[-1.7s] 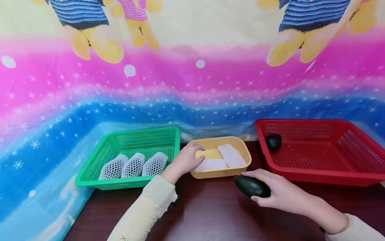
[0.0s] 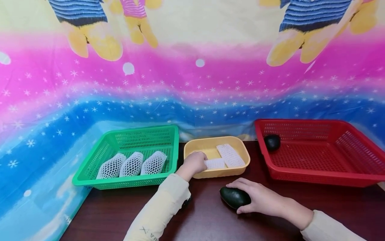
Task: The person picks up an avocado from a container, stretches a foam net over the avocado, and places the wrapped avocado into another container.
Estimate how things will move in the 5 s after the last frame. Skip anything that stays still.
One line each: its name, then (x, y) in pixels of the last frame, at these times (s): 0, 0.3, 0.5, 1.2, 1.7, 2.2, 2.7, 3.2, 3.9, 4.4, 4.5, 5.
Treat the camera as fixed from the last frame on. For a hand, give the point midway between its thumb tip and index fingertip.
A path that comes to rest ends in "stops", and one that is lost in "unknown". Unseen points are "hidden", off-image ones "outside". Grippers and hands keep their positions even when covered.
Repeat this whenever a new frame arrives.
white foam net sleeve: (214, 164) (214, 162) (214, 161) (211, 151) (206, 161) (211, 183) (210, 191) (210, 185) (210, 188) (208, 200) (208, 200) (212, 192)
left hand: (208, 166) (208, 161) (208, 159) (206, 152) (202, 162) (208, 181) (215, 186) (204, 178) (203, 177) (216, 188) (216, 190) (205, 182)
right hand: (233, 200) (233, 199) (233, 199) (232, 195) (234, 181) (231, 187) (227, 194) (229, 190) (229, 193) (223, 192) (222, 191) (227, 190)

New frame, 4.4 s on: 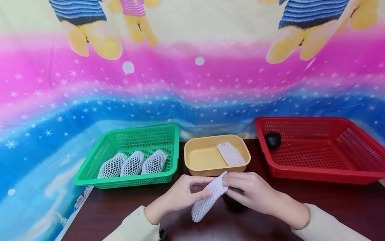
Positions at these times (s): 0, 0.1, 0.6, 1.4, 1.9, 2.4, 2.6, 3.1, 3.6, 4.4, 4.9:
white foam net sleeve: (209, 197) (209, 196) (213, 190) (212, 189) (214, 187) (210, 188) (209, 187) (204, 181) (196, 180) (195, 182) (194, 183)
left hand: (217, 186) (217, 188) (206, 180) (207, 183) (202, 181) (215, 186) (218, 189) (210, 185) (201, 184) (199, 186) (198, 186)
right hand: (224, 190) (223, 189) (228, 188) (231, 189) (234, 189) (226, 188) (223, 190) (227, 183) (236, 181) (237, 196) (236, 197)

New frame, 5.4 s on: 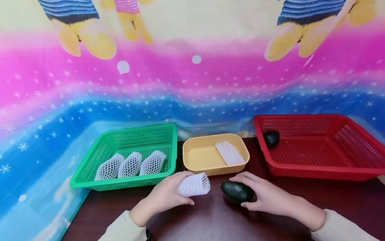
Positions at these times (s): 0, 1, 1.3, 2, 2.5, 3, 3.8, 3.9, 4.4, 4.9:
dark green avocado: (237, 191) (226, 189) (224, 188) (221, 183) (220, 185) (217, 186) (215, 187) (215, 186) (213, 184) (213, 178)
white foam net sleeve: (194, 185) (200, 189) (201, 187) (203, 184) (203, 185) (204, 185) (209, 187) (209, 187) (211, 185) (209, 179)
left hand: (197, 190) (203, 192) (205, 188) (207, 183) (209, 184) (212, 186) (217, 189) (217, 188) (216, 186) (208, 179)
right hand: (237, 194) (226, 192) (226, 191) (226, 187) (229, 188) (227, 189) (223, 187) (222, 187) (224, 183) (230, 179)

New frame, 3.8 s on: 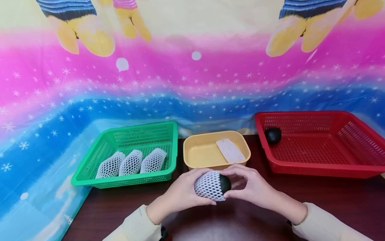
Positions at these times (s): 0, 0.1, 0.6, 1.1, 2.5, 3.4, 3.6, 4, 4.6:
dark green avocado: (215, 185) (215, 185) (213, 183) (213, 177) (210, 182) (206, 183) (205, 181) (196, 164) (178, 143)
white foam net sleeve: (209, 185) (209, 185) (211, 183) (209, 177) (211, 182) (207, 183) (205, 181) (197, 163) (180, 142)
left hand: (217, 187) (217, 187) (216, 184) (208, 178) (212, 184) (208, 183) (206, 181) (198, 165) (178, 145)
right hand: (223, 186) (223, 185) (224, 181) (230, 177) (228, 182) (229, 181) (231, 176) (241, 154) (260, 127)

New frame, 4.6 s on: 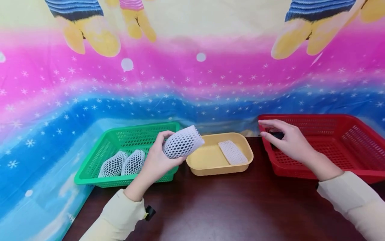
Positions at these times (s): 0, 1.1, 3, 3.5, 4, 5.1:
dark green avocado: (181, 144) (164, 151) (167, 158) (167, 158) (168, 159) (163, 162)
dark green avocado: (277, 137) (277, 137) hidden hidden (278, 151) (288, 150)
white foam net sleeve: (183, 143) (164, 150) (167, 158) (167, 157) (168, 158) (163, 161)
left hand: (181, 146) (164, 151) (166, 160) (168, 157) (171, 157) (166, 140)
right hand: (263, 129) (282, 128) unknown

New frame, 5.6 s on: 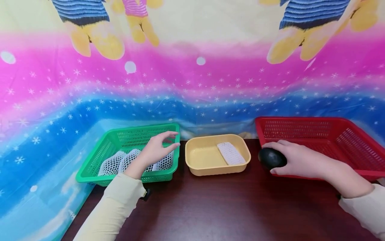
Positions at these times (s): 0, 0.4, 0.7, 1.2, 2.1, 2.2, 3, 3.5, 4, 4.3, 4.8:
dark green avocado: (273, 159) (253, 174) (243, 185) (230, 195) stops
white foam net sleeve: (231, 154) (231, 154) (231, 154) (231, 154) (234, 154) (234, 154) (233, 155) (232, 154) (232, 144) (232, 147) (225, 147)
left hand: (181, 139) (194, 143) (203, 147) (220, 149) (231, 157) (232, 158) (232, 161) (228, 156) (228, 147) (229, 149) (223, 151)
right hand: (268, 161) (249, 176) (239, 187) (227, 197) (227, 200) (228, 200) (228, 200) (227, 200) (229, 200) (230, 200) (229, 197)

